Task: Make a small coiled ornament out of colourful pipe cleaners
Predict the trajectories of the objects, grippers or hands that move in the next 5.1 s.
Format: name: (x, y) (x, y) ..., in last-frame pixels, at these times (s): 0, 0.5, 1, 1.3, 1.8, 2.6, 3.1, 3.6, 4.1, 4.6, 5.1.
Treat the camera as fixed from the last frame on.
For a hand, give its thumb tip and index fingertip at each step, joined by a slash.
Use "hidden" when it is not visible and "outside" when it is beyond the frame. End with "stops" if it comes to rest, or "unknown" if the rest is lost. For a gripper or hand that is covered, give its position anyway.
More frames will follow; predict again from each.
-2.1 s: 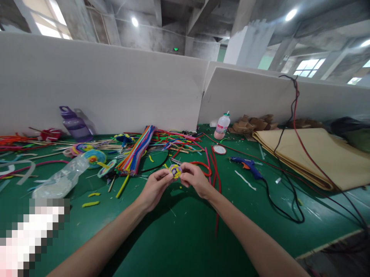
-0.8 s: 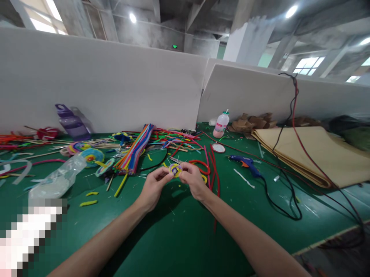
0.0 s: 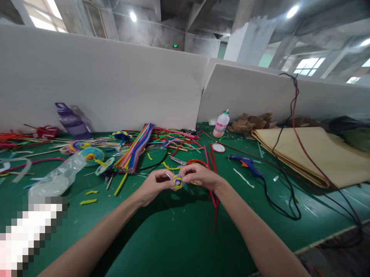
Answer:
small coiled yellow and purple ornament on a stick: (178, 182) (176, 183) (176, 183) (177, 183) (176, 184) (176, 179) (176, 176) (176, 180) (177, 175) (177, 174) (154, 155)
left hand: (176, 184)/(176, 182) (173, 183)/(173, 181) (173, 184)/(173, 182) (173, 184)/(173, 182) (173, 185)/(173, 183) (173, 181)/(169, 178) (172, 178)/(169, 175) (175, 179)/(169, 176) (175, 179)/(174, 172) (173, 178)/(172, 175) (151, 158)/(149, 158)
right hand: (183, 180)/(183, 180) (181, 182)/(181, 178) (183, 184)/(182, 172) (182, 184)/(182, 171) (182, 186)/(180, 174) (182, 182)/(181, 171) (182, 180)/(180, 169) (178, 179)/(176, 177) (180, 174)/(183, 172) (180, 174)/(181, 171) (188, 156)/(189, 151)

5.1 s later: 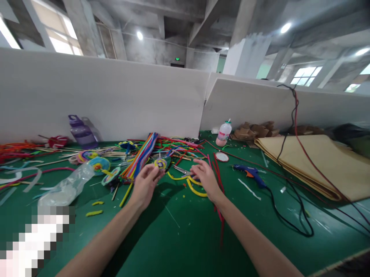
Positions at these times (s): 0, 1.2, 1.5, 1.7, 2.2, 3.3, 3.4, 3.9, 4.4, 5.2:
small coiled yellow and purple ornament on a stick: (161, 165) (169, 177) (173, 183) (173, 184) (173, 183) (173, 182) (172, 182) (171, 181) (169, 180) (164, 177)
yellow pipe cleaner: (177, 178) (183, 164) (188, 161) (187, 166) (187, 176) (192, 188) (192, 188) (188, 174) (184, 176) (175, 180)
left hand: (158, 168)/(156, 168) (166, 177)/(169, 172) (172, 184)/(171, 182) (172, 184)/(172, 181) (173, 183)/(174, 180) (172, 181)/(173, 174) (172, 181)/(172, 177) (170, 179)/(168, 177) (167, 176)/(164, 174) (161, 173)/(159, 170)
right hand: (194, 166)/(194, 161) (189, 161)/(189, 166) (193, 164)/(186, 170) (190, 168)/(184, 171) (189, 171)/(182, 169) (182, 184)/(176, 184) (182, 184)/(176, 184) (189, 174)/(184, 173) (186, 177)/(182, 176) (179, 182)/(175, 183)

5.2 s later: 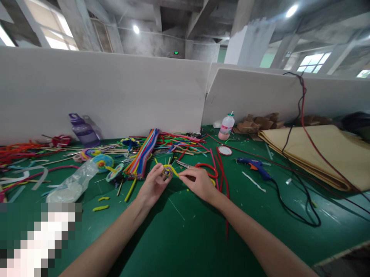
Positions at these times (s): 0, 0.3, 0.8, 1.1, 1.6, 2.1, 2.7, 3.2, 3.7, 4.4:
small coiled yellow and purple ornament on a stick: (166, 172) (168, 174) (169, 175) (170, 175) (172, 174) (182, 175) (180, 177) (168, 166) (170, 166) (175, 169)
yellow pipe cleaner: (177, 175) (179, 174) (180, 173) (181, 173) (178, 171) (185, 172) (185, 171) (181, 169) (179, 169) (180, 173)
left hand: (163, 168)/(161, 166) (165, 169)/(164, 164) (164, 170)/(163, 165) (165, 170)/(164, 165) (167, 169)/(165, 165) (176, 176)/(175, 173) (176, 177)/(175, 177) (165, 169)/(164, 168) (167, 169)/(167, 169) (173, 173)/(174, 169)
right hand: (182, 177)/(178, 177) (183, 176)/(183, 177) (184, 174)/(185, 176) (184, 174)/(183, 175) (178, 179)/(178, 176) (185, 175)/(186, 179) (188, 171)/(188, 171) (186, 173)/(187, 176) (182, 172)/(184, 178) (178, 178)/(178, 178)

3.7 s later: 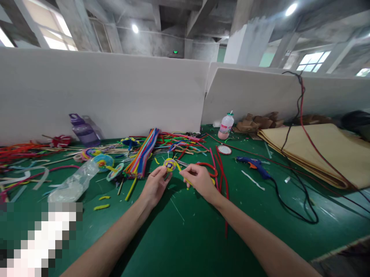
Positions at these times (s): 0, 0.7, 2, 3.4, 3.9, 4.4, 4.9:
small coiled yellow and purple ornament on a stick: (169, 165) (175, 168) (177, 169) (176, 171) (177, 171) stops
yellow pipe cleaner: (179, 168) (179, 172) (180, 172) (180, 176) stops
left hand: (166, 168)/(167, 168) (173, 172)/(174, 168) (178, 176)/(176, 176) (182, 181)/(184, 177) (183, 179)/(184, 175) (182, 179)/(182, 176) (182, 178)/(180, 178)

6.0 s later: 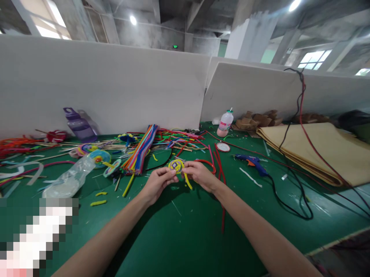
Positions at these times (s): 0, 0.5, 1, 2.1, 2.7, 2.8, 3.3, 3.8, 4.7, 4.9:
left hand: (176, 172)/(175, 175) (176, 172)/(176, 176) (176, 171)/(179, 174) (172, 168)/(173, 172) (172, 167)/(175, 170) (173, 166)/(175, 172) (174, 168)/(177, 169) (175, 170)/(177, 174) (178, 175)/(177, 162) (181, 181)/(179, 165)
right hand: (182, 170)/(183, 171) (179, 175)/(184, 180) (181, 176)/(184, 179) (178, 170)/(180, 178) (178, 170)/(181, 175) (178, 170)/(181, 174) (176, 171)/(180, 177) (179, 168)/(176, 172) (183, 169)/(186, 172) (183, 173)/(186, 174)

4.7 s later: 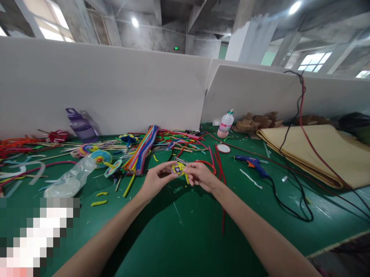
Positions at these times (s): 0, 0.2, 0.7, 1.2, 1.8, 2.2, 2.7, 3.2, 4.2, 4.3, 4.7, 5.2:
small coiled yellow and purple ornament on a stick: (177, 169) (177, 172) (179, 173) (178, 176) (179, 176) (174, 175) (174, 174) (175, 176) (176, 174) (176, 174) (176, 180) (177, 185)
yellow pipe cleaner: (183, 168) (182, 171) (184, 171) (183, 173) (184, 174) (179, 177) (179, 174) (180, 174) (178, 172) (178, 172) (181, 179) (182, 183)
left hand: (178, 176)/(177, 163) (181, 182)/(179, 166) (179, 182)/(180, 165) (176, 174)/(176, 160) (173, 178)/(183, 172) (170, 176)/(180, 170) (168, 175)/(177, 168) (172, 179)/(179, 173) (176, 175)/(181, 171) (179, 174)/(181, 171) (181, 180)/(183, 182) (181, 185)/(182, 190)
right hand: (183, 170)/(186, 173) (183, 174)/(186, 175) (185, 173)/(187, 174) (184, 176)/(187, 177) (185, 176)/(189, 176) (178, 173)/(184, 176) (179, 171)/(180, 175) (181, 172)/(185, 175) (183, 170)/(184, 174) (183, 172)/(183, 176) (184, 178)/(186, 182) (185, 184)/(187, 186)

